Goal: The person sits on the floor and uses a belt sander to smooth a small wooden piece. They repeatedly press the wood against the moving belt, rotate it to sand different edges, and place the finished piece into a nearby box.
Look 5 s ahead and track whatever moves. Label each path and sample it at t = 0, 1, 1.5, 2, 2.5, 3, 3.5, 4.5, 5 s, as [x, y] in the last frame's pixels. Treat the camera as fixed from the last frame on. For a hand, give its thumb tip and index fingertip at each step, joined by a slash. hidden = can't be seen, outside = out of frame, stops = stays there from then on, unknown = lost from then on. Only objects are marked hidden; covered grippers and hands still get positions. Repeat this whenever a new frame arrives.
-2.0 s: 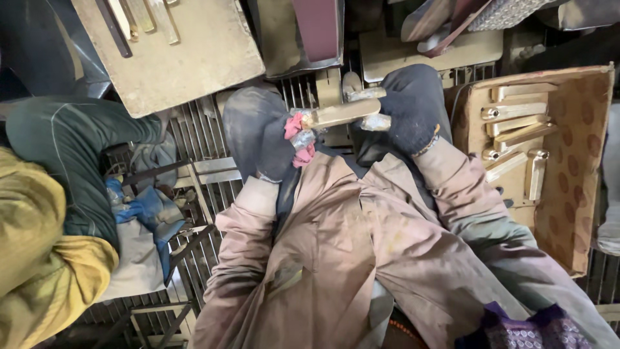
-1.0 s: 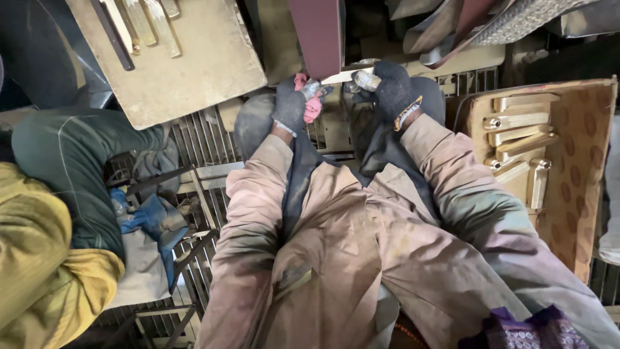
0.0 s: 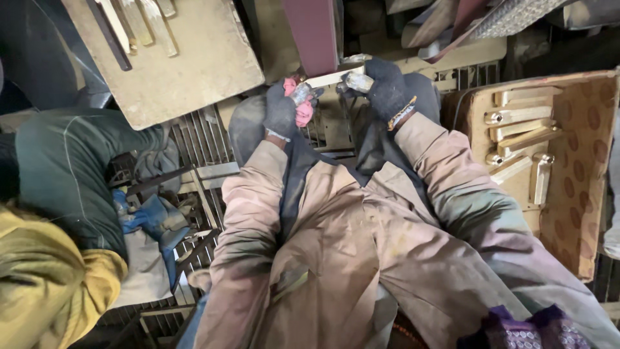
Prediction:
brass lever handle: [332, 78] [326, 79] [343, 136] [353, 139] [343, 71] [339, 70] [335, 73] [354, 141] [352, 151]
pink rag: [300, 103] [296, 103] [306, 166] [308, 166] [305, 95] [304, 95] [301, 98] [313, 174] [308, 179]
left hand: [295, 84]/[302, 98] [287, 80]/[304, 100] [312, 156]/[314, 152] [315, 162]/[317, 148] [309, 83]/[313, 87] [301, 78]/[309, 94] [295, 82]/[300, 93] [328, 172]/[323, 153] [320, 181]/[314, 159]
right hand: [351, 75]/[346, 66] [345, 74]/[340, 67] [363, 140]/[359, 119] [371, 154]/[362, 126] [360, 71]/[354, 63] [356, 69]/[352, 58] [355, 72]/[350, 59] [374, 146]/[361, 114] [377, 163]/[363, 128]

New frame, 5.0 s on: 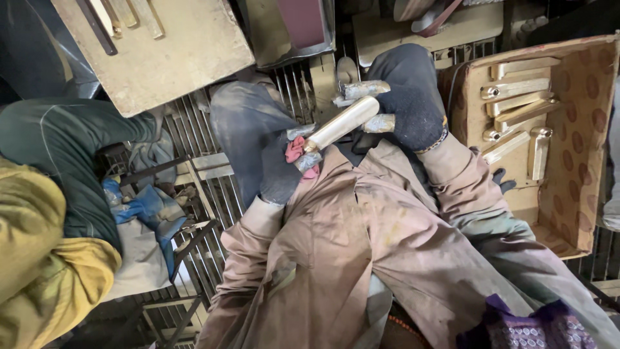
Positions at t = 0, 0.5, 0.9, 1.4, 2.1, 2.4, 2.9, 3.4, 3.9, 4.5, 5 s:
brass lever handle: [343, 123] [334, 108] [327, 49] [323, 52] [310, 52] [307, 58] [304, 60] [301, 58] [333, 102] [351, 119] [406, 111]
pink rag: [300, 156] [290, 135] [285, 76] [286, 74] [276, 75] [274, 80] [272, 83] [273, 80] [302, 143] [318, 154] [322, 152]
left hand: [313, 157]/[306, 136] [290, 125]/[297, 125] [288, 60]/[291, 64] [289, 63]/[289, 72] [274, 56]/[278, 66] [271, 59]/[277, 72] [268, 62]/[275, 72] [273, 64]/[277, 64] [307, 129]/[309, 130] [331, 152]/[330, 132] [317, 142]/[321, 138]
right hand: [366, 129]/[352, 95] [352, 115]/[349, 90] [344, 54]/[340, 52] [339, 44]/[334, 44] [327, 48]/[324, 49] [324, 49]/[320, 50] [319, 51]/[318, 55] [319, 51]/[321, 53] [354, 95]/[348, 75] [386, 110]/[370, 74] [471, 77]/[453, 63]

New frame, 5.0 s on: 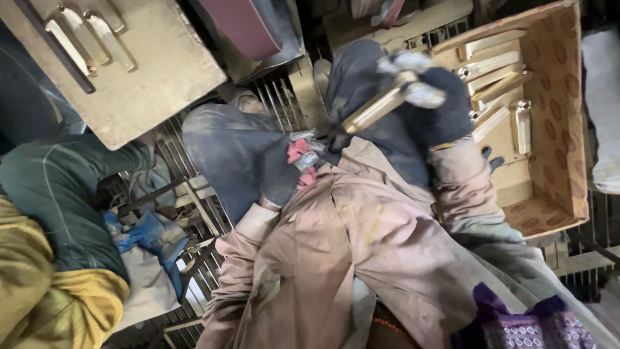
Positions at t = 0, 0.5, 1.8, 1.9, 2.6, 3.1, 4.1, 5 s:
brass lever handle: [377, 108] [506, 74] [481, 96] stops
brass lever handle: [110, 41] [110, 41] [96, 41] [93, 38] [159, 123] [267, 157] [291, 137] [252, 66]
pink rag: [301, 161] [297, 158] [113, 62] [113, 56] [165, 164] [244, 188] [261, 167] [238, 98]
left hand: [295, 152]/[298, 147] [298, 158]/[303, 148] [123, 60]/[112, 60] [119, 58]/[111, 55] [154, 154]/[158, 165] [235, 170]/[238, 176] [255, 157]/[261, 147] [232, 84]/[233, 82]
right hand: [424, 70]/[404, 58] [552, 70]/[549, 48] [312, 74]/[298, 64] [310, 74]/[296, 63] [311, 75]/[299, 67] [289, 151]/[263, 121] [319, 132]/[306, 121] [266, 60]/[269, 68]

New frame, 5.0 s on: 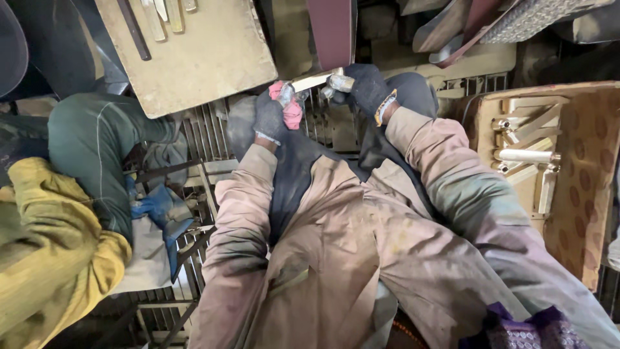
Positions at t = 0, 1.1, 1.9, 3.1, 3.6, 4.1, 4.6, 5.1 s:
brass lever handle: [314, 80] [323, 77] [346, 77] [313, 78] [315, 79] [318, 77] [325, 79] [327, 77]
pink rag: [288, 105] [297, 101] [310, 101] [284, 102] [290, 101] [293, 99] [297, 100] [300, 99]
left hand: [286, 91]/[287, 89] [289, 80]/[295, 81] [305, 85]/[310, 82] [281, 84]/[281, 87] [289, 88]/[283, 89] [288, 83]/[289, 77] [294, 81]/[296, 89] [295, 78]/[298, 84]
right hand: [333, 79]/[332, 87] [341, 76]/[340, 81] [364, 82]/[360, 78] [328, 84]/[328, 85] [331, 80]/[329, 81] [335, 81]/[333, 82] [341, 85]/[338, 85] [341, 81]/[339, 84]

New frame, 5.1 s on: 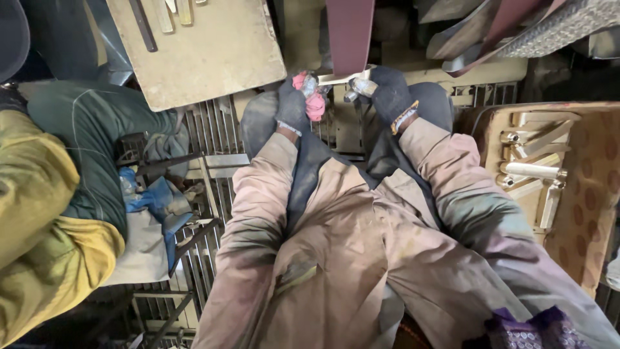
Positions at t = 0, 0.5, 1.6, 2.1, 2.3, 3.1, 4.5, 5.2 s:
brass lever handle: [341, 78] [345, 76] [358, 115] [363, 77] [362, 75] [358, 74] [347, 75] [346, 78]
pink rag: [311, 98] [316, 95] [314, 139] [321, 104] [322, 98] [322, 99] [314, 99] [312, 101]
left hand: [308, 77]/[310, 82] [314, 73]/[309, 90] [316, 118]/[321, 131] [327, 91]/[326, 88] [326, 83]/[326, 78] [326, 81]/[328, 89] [315, 81]/[313, 92] [317, 86]/[313, 89]
right hand: [357, 83]/[354, 86] [361, 79]/[358, 81] [387, 115]/[391, 105] [380, 88]/[383, 79] [380, 80]/[379, 76] [379, 77]/[375, 71] [369, 78]/[365, 69] [363, 80]/[360, 81]

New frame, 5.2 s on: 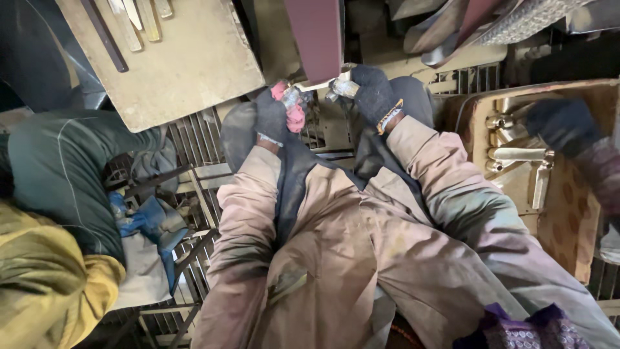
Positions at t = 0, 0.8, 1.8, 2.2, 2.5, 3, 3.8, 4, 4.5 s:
brass lever handle: [321, 82] [346, 157] [339, 81] [338, 72] [335, 72] [332, 79] [336, 113] [346, 140] [351, 149]
pink rag: [291, 109] [306, 189] [298, 107] [303, 97] [300, 99] [300, 105] [300, 150] [305, 177] [313, 188]
left hand: [293, 93]/[289, 96] [319, 184]/[317, 174] [299, 86]/[305, 90] [303, 83]/[304, 75] [301, 86]/[305, 82] [298, 84]/[302, 88] [298, 134]/[305, 140] [308, 168]/[311, 162] [324, 183]/[320, 168]
right hand: [337, 84]/[334, 84] [370, 162]/[353, 135] [354, 86]/[356, 78] [355, 71]/[350, 72] [354, 74]/[348, 64] [352, 78]/[346, 68] [363, 117]/[365, 105] [366, 148]/[352, 125] [368, 151]/[359, 129]

